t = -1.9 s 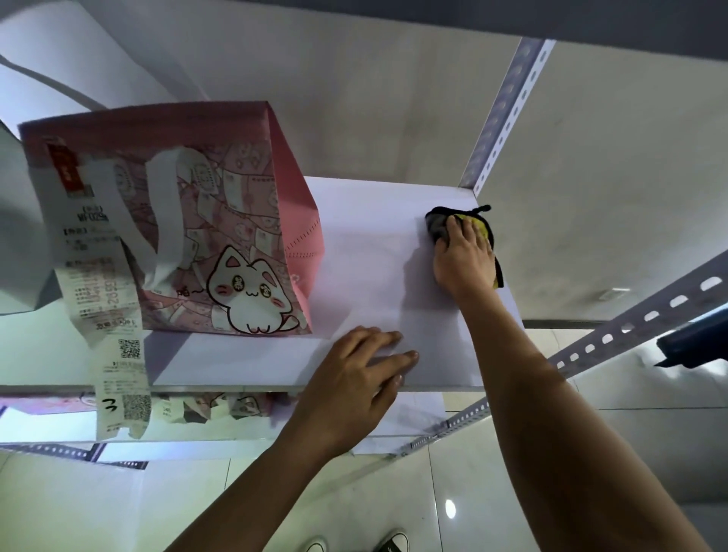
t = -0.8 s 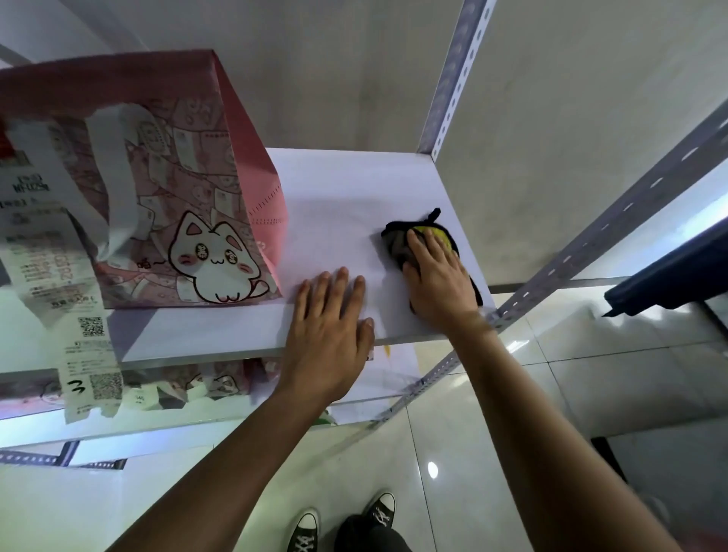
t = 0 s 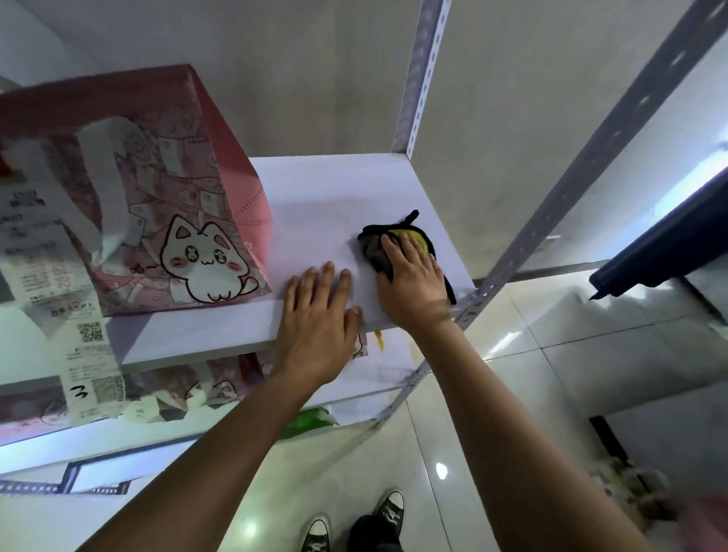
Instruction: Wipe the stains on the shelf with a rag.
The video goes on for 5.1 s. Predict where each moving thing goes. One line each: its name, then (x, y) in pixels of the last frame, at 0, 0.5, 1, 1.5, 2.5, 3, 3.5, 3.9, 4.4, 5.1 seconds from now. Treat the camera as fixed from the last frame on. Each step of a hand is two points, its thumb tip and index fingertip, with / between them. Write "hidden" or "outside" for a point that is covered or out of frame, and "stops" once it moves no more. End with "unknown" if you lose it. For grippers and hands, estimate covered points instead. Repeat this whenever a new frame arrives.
black and yellow rag: (400, 250) (412, 295) (429, 334) (412, 408) (425, 341) (390, 351) (381, 315) (368, 286) (381, 330) (378, 313)
left hand: (353, 306)/(341, 270) (349, 323)/(346, 292) (346, 413)/(346, 370) (352, 454)/(352, 423) (384, 399)/(375, 377) (385, 405)/(376, 382) (389, 403)/(375, 378) (388, 407)/(375, 380) (389, 403)/(376, 377) (374, 391)/(364, 377)
right hand: (381, 269)/(388, 234) (401, 317)/(403, 281) (441, 372)/(434, 328) (427, 425)/(418, 395) (438, 345)/(422, 342) (405, 369)/(384, 354) (398, 313)/(381, 301) (376, 287)/(358, 277) (398, 329)/(376, 327) (389, 316)/(368, 309)

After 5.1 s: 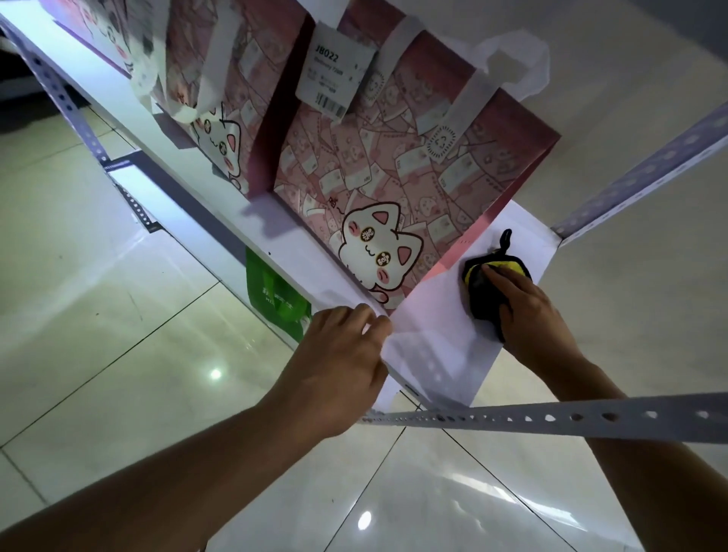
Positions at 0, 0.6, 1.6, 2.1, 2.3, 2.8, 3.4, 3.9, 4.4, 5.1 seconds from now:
black and yellow rag: (495, 288) (471, 341) (482, 332) (482, 314) (472, 338) (486, 294) (494, 375) (458, 474) (353, 463) (360, 390)
left hand: (383, 354)/(393, 324) (395, 352)/(409, 328) (387, 383)/(410, 331) (385, 384)/(410, 332) (384, 383)/(411, 332) (378, 378)/(411, 334) (360, 396)/(393, 346) (256, 406)/(298, 373) (278, 429)/(310, 403) (315, 399)/(327, 370)
right hand: (506, 306)/(487, 270) (504, 360)/(465, 323) (514, 349)/(475, 311) (503, 335)/(470, 302) (499, 357)/(461, 325) (502, 308)/(479, 282) (505, 393)/(490, 386) (482, 518)/(488, 469) (361, 495)/(364, 455) (342, 394)/(358, 367)

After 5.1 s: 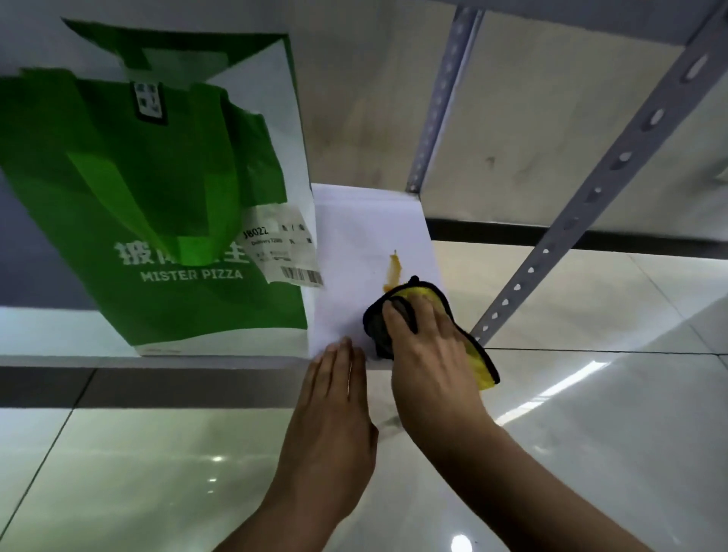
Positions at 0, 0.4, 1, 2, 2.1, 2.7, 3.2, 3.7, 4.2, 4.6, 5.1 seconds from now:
black and yellow rag: (421, 321) (404, 318) (401, 241) (385, 247) (412, 245) (401, 241) (398, 260) (387, 300) (390, 271) (392, 343) (485, 372)
left hand: (366, 400)/(351, 330) (364, 408)/(349, 341) (348, 488)/(350, 396) (341, 467)/(345, 382) (339, 469)/(343, 383) (347, 465)/(346, 381) (356, 436)/(353, 357) (359, 414)/(352, 344) (361, 413)/(352, 344) (363, 452)/(374, 395) unknown
right hand: (399, 353)/(390, 293) (381, 354)/(385, 288) (386, 239)/(386, 226) (367, 247)/(368, 224) (390, 243)/(397, 224) (379, 243)/(382, 223) (380, 265)/(381, 239) (371, 308)/(369, 276) (372, 284)/(378, 252) (395, 368)/(374, 320) (515, 440)/(486, 303)

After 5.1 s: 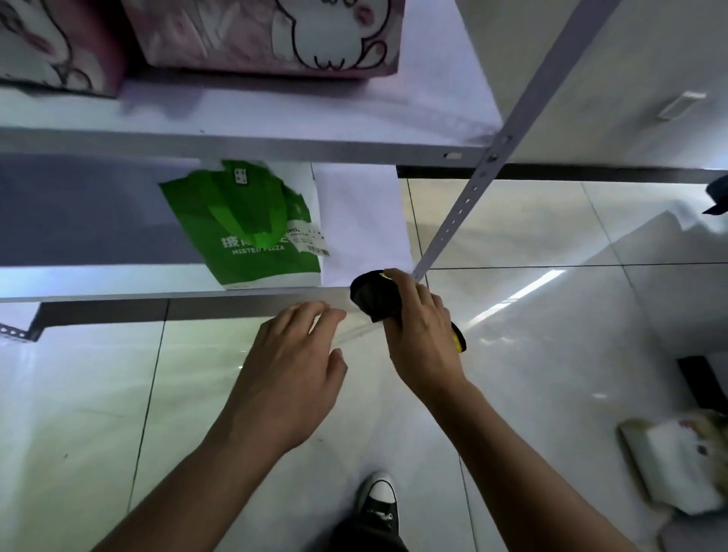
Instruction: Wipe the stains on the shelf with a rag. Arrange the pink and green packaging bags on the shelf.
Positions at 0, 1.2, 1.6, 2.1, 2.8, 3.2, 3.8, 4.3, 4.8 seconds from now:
black and yellow rag: (389, 298) hidden hidden outside outside outside outside outside outside

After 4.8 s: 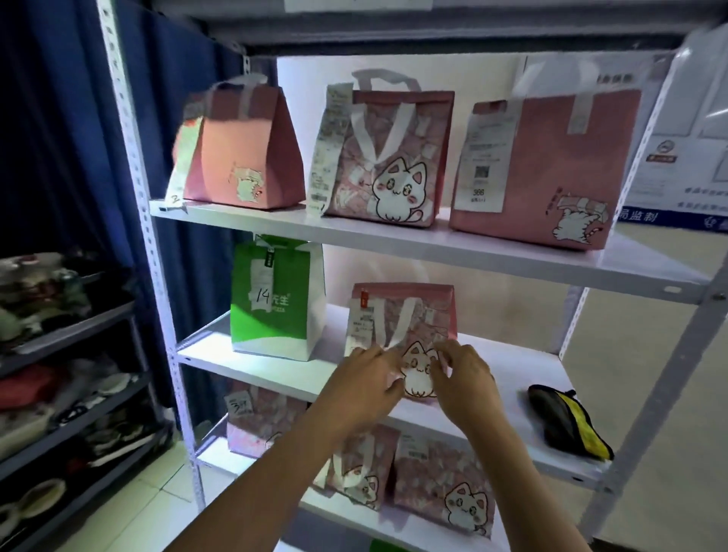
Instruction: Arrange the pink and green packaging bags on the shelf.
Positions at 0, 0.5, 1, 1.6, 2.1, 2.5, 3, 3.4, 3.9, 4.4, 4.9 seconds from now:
plain pink bag with receipt marked 2: (241, 148) (241, 148) (241, 148) (241, 148) (240, 153) (246, 156) (240, 155) (239, 158) (258, 174) (291, 270) (312, 298)
left hand: (398, 376)/(401, 357) (248, 377)/(262, 359) (209, 344)/(224, 331) (215, 216)/(222, 206) (179, 173)/(176, 152) (196, 181)/(178, 159) (173, 169)/(163, 158) (152, 147)/(154, 143) (161, 166)/(164, 153) (211, 220)/(219, 215) (231, 240)/(235, 237)
right hand: (431, 360)/(429, 348) (315, 362)/(321, 345) (284, 318)/(286, 307) (288, 219)/(287, 214) (249, 181)/(263, 163) (249, 186)/(261, 171) (257, 178)/(262, 167) (265, 177)/(270, 170) (278, 198)/(267, 187) (325, 285)/(310, 264) (399, 187)/(410, 183)

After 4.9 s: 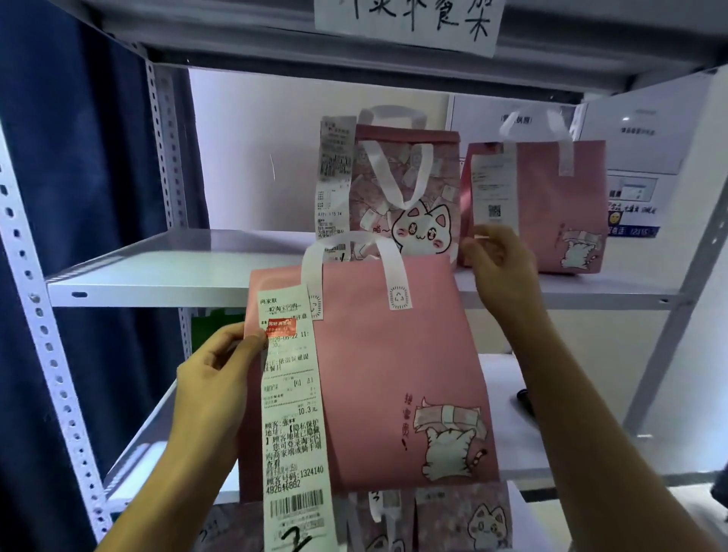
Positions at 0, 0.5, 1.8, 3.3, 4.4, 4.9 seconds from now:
plain pink bag with receipt marked 2: (366, 379) (359, 394) (222, 400) (388, 200) stops
pink patterned cat bag with receipt marked 1: (396, 193) (386, 198) (208, 193) stops
left hand: (262, 334)/(270, 329) (258, 345)/(268, 339) (109, 355)/(125, 347) (324, 187)/(319, 156) (432, 214)/(435, 176) (504, 243)/(495, 213)
right hand: (467, 240)/(467, 232) (442, 206)/(440, 206) (299, 199)/(300, 196) (463, 229)/(457, 215) (579, 233)/(575, 219) (607, 241)/(616, 229)

